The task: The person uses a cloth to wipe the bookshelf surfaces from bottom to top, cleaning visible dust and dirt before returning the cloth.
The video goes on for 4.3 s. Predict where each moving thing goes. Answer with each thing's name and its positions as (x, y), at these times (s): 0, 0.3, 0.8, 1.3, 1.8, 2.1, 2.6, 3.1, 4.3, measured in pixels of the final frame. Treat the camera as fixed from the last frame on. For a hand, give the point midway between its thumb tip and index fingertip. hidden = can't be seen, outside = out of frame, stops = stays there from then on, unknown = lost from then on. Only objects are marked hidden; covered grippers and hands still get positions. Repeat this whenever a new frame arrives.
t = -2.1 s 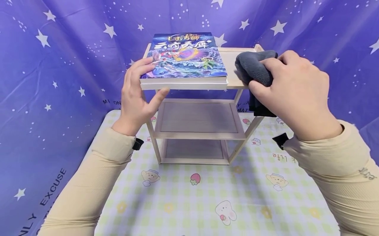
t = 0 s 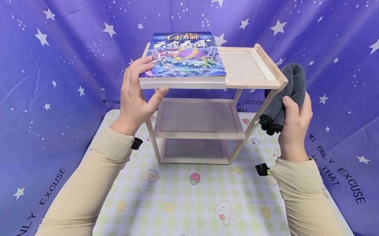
dark gray cleaning cloth: (285, 96) (282, 94) (280, 95) (275, 101) (265, 109) (260, 112) (257, 116) (254, 122) (249, 125)
right hand: (296, 89) (291, 87) (291, 82) (286, 87) (278, 96) (275, 101) (270, 108) (266, 114) (265, 116)

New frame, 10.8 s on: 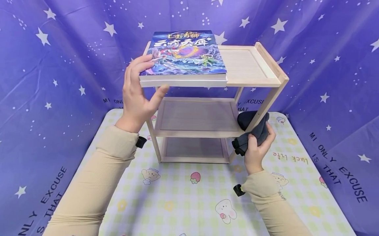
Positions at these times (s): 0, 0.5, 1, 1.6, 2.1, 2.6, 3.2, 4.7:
dark gray cleaning cloth: (251, 132) (250, 135) (250, 137) (249, 139) (248, 141) (243, 147) (240, 152) (235, 156)
right hand: (265, 128) (263, 131) (263, 134) (262, 136) (260, 138) (255, 141) (252, 145) (245, 148)

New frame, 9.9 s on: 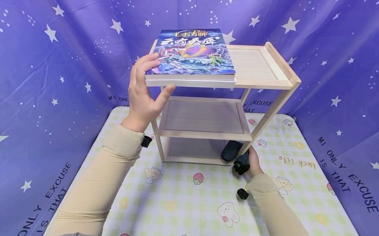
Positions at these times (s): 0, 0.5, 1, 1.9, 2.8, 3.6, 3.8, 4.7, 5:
dark gray cleaning cloth: hidden (237, 158) (238, 159) (246, 165) (250, 171) (243, 170) (236, 164) (200, 134) (191, 128)

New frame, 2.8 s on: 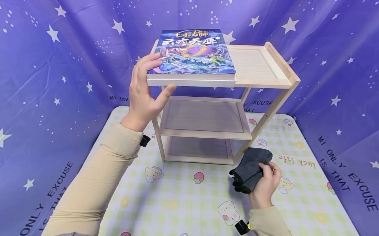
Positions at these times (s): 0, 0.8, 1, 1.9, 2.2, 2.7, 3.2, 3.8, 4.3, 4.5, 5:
dark gray cleaning cloth: (250, 170) (243, 168) (236, 163) (201, 133) (192, 127) (175, 125) (165, 126) (163, 127) (159, 127) stops
right hand: (270, 163) (266, 159) (260, 153) (218, 118) (207, 112) (186, 109) (173, 109) (174, 118) (166, 119) (165, 118) (164, 116)

